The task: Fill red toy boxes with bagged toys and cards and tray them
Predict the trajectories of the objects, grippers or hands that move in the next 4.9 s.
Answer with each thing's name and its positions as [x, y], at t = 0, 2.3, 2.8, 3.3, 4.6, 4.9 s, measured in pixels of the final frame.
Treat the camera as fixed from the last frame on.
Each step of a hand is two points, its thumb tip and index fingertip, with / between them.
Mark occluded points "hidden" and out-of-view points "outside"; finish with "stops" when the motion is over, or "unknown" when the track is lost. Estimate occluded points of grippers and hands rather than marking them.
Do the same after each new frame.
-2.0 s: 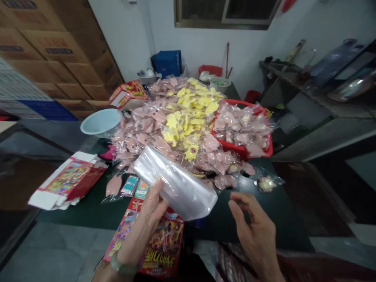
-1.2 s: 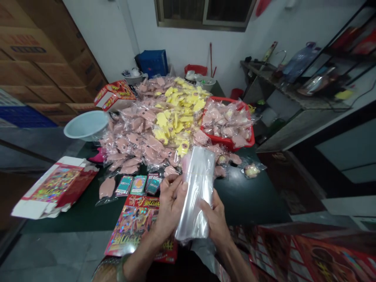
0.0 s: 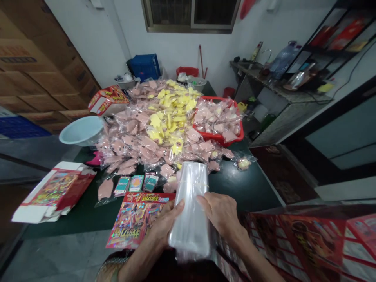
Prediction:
bundle of clear plastic bags: [192, 210] [194, 204] [204, 174] [228, 183] [218, 196] [218, 196]
single clear plastic bag: hidden [201, 247] [272, 251] [263, 216] [214, 257] outside
left hand: [185, 202]/[187, 207] [191, 182]/[193, 179] [207, 155]/[208, 156] [246, 168]/[241, 169] unknown
right hand: [199, 197]/[207, 208] [208, 240]/[224, 253] [307, 280]/outside [283, 235]/[278, 249] outside/[221, 275] outside

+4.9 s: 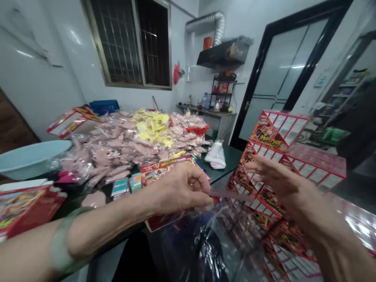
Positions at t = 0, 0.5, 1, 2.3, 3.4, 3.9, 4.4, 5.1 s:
single clear plastic bag: [214, 235] [148, 267] [141, 258] [127, 256] [151, 241] [118, 263] [151, 238] [168, 249]
left hand: [215, 201]/[210, 198] [121, 214]/[115, 209] [93, 216]/[93, 219] [122, 209]/[128, 214] unknown
right hand: [270, 189]/[252, 162] [173, 202]/[182, 209] [140, 207]/[139, 197] [122, 205]/[123, 213] [241, 179]/[242, 187] unknown

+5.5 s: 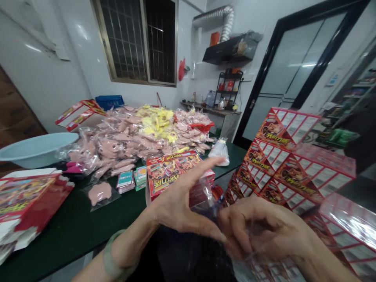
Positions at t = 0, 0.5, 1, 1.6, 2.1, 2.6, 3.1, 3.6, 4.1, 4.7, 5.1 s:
single clear plastic bag: [214, 231] [203, 213] [187, 185] [180, 175] [181, 175] [181, 175] [181, 177] [182, 178] [183, 179] [182, 182] [182, 182]
left hand: [224, 240]/[225, 163] [171, 183]/[167, 182] [154, 154]/[149, 160] [154, 155]/[152, 158] [155, 154]/[152, 158] [155, 155]/[152, 159] [153, 155]/[150, 161] [154, 155]/[146, 162] [154, 156]/[145, 163] [152, 159]/[144, 166] [152, 158]/[144, 167]
right hand: [253, 250]/[257, 259] [230, 179]/[231, 186] [198, 148]/[203, 156] [192, 149]/[201, 155] [192, 149]/[200, 156] [191, 151]/[200, 155] [193, 152]/[190, 144] [192, 151]/[192, 146] [193, 152]/[192, 146] [191, 149]/[193, 152] [193, 150]/[194, 151]

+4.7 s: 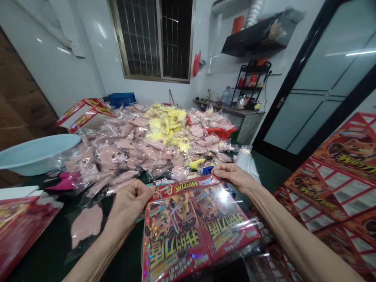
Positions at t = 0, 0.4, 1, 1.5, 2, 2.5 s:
single clear plastic bag: [200, 233] [200, 235] [197, 230] [198, 232] [203, 246] outside
stack of red toy boxes: [197, 223] [197, 223] [197, 223] [197, 223] [197, 225] [201, 246]
left hand: [156, 186]/[144, 197] [155, 186]/[145, 198] [154, 186]/[144, 197] [156, 185]/[145, 196] [145, 196]/[135, 192] outside
right hand: [213, 172]/[215, 175] [215, 173]/[218, 175] [214, 163]/[224, 169] [211, 172]/[221, 174] [212, 173]/[217, 176] [224, 199]/[225, 202]

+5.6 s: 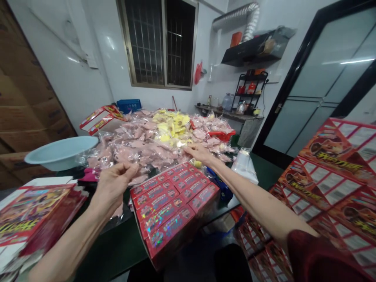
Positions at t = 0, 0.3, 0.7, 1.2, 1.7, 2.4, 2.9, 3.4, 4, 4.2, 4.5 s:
single clear plastic bag: [173, 205] [173, 204] [174, 206] [178, 207] [183, 207] [172, 227] [161, 239] [159, 241] [163, 238] [161, 240] [159, 240]
stack of red toy boxes: [175, 210] [173, 207] [173, 208] [177, 207] [181, 207] [166, 233] stops
right hand: [182, 148]/[184, 156] [179, 154]/[181, 162] [175, 155]/[178, 163] unknown

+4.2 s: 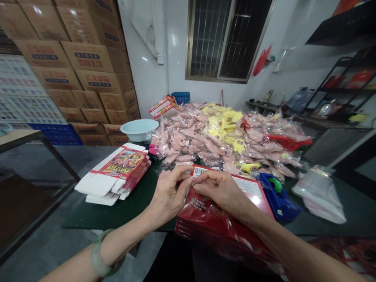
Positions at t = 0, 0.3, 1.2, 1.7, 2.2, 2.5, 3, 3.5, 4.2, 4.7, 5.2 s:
single clear plastic bag: [226, 220] [226, 220] [227, 224] [224, 222] [225, 223] [225, 224] [229, 226] [226, 228] [226, 227] [228, 219] [224, 214]
left hand: [192, 180]/[194, 170] [192, 185]/[186, 200] [201, 198]/[197, 208] [193, 190]/[200, 205] [196, 196]/[201, 201] [196, 195]/[202, 200] [197, 195]/[200, 211] [197, 192]/[204, 205] [197, 195]/[202, 209] [194, 190]/[198, 193] [192, 189]/[194, 185]
right hand: [193, 187]/[196, 190] [198, 188]/[194, 194] [199, 183]/[198, 193] [196, 199]/[198, 208] [199, 202]/[197, 206] [198, 195]/[195, 197] [199, 193]/[199, 203] [198, 192]/[197, 198] [204, 188]/[202, 195] unknown

